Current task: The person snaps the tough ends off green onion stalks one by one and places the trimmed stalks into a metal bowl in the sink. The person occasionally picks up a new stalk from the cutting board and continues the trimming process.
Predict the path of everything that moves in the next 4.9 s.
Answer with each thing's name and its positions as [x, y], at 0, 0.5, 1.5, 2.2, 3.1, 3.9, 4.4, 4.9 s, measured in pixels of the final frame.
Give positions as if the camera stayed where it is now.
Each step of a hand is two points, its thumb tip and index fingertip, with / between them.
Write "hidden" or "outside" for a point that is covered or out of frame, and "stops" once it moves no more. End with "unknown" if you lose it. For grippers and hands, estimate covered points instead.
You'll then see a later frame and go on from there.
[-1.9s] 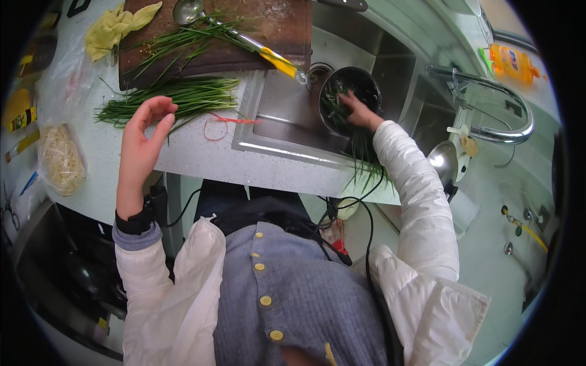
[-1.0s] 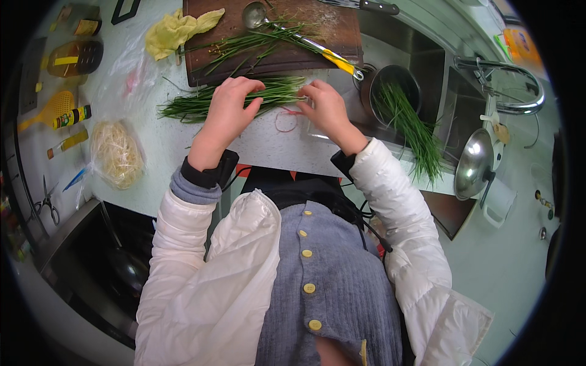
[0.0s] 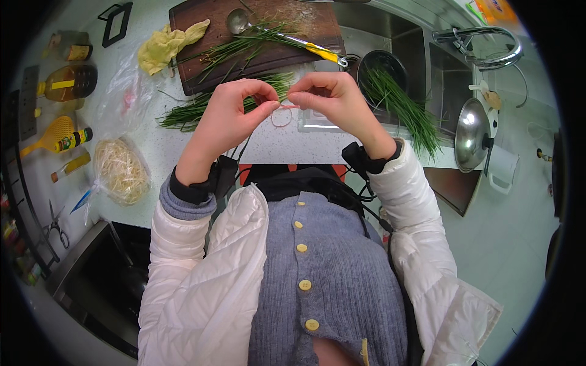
bunch of green onion stalks: [256, 114] [249, 114] [244, 94] [242, 90] [228, 91] [236, 98] [248, 94] [260, 101]
left hand: [275, 105]/[271, 99] [261, 93]/[265, 93] [260, 97]/[255, 78] [261, 90]/[259, 84] [243, 77]/[247, 82] [244, 69]/[251, 73] [267, 74]/[271, 75] [275, 73]/[285, 82]
right hand: [294, 99]/[292, 97] [309, 72]/[300, 83] [286, 88]/[289, 83] [277, 85]/[277, 82] [288, 39]/[281, 47] [261, 52]/[257, 63] [296, 30]/[287, 35] [277, 60]/[275, 67]

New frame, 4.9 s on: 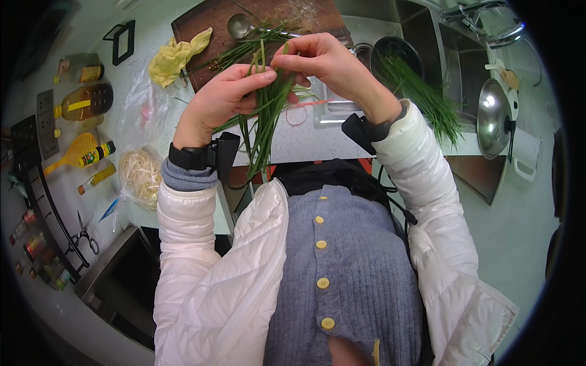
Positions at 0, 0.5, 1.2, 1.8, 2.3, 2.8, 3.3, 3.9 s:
bunch of green onion stalks: [266, 105] [199, 129] [244, 101] [245, 104] [228, 110] [201, 112] [239, 97] [207, 77]
left hand: [276, 76]/[288, 83] [195, 81]/[205, 90] [271, 85]/[269, 82] [281, 93]/[279, 94] [256, 91]/[251, 90] [217, 87]/[221, 95] [273, 99]/[272, 89] [230, 55]/[220, 40]
right hand: [276, 63]/[276, 70] [310, 75]/[310, 74] [313, 93]/[314, 92] [302, 61]/[300, 65] [311, 53]/[308, 55] [303, 77]/[301, 73] [303, 86]/[301, 82] [311, 85]/[310, 82]

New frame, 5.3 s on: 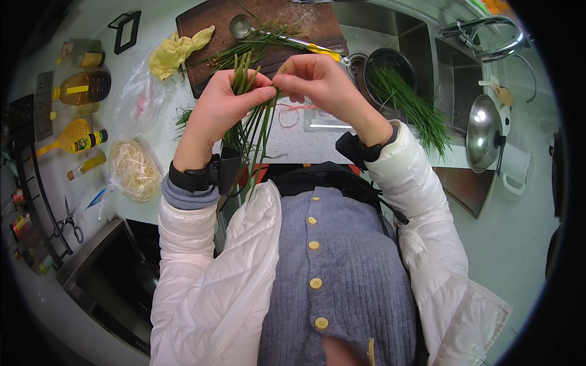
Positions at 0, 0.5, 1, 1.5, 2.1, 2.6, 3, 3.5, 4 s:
bunch of green onion stalks: [238, 105] [194, 115] [192, 109] [171, 110] [229, 86] [231, 95] [221, 95] [204, 89] [214, 81]
single green onion stalk: hidden hidden hidden [255, 89] [253, 84] [255, 89] [258, 92] [260, 78] [235, 76]
left hand: [271, 93]/[270, 93] [203, 78]/[215, 80] [216, 83]/[212, 85] [187, 81]/[193, 99] [263, 84]/[260, 76] [266, 76]/[263, 75] [251, 63]/[253, 65] [234, 57]/[233, 63] [252, 59]/[254, 55]
right hand: [276, 76]/[281, 88] [303, 69]/[302, 66] [301, 82]/[299, 80] [294, 78]/[296, 78] [285, 68]/[285, 69] [284, 71]/[275, 67] [287, 55]/[281, 56] [287, 40]/[286, 27] [271, 37]/[262, 16]

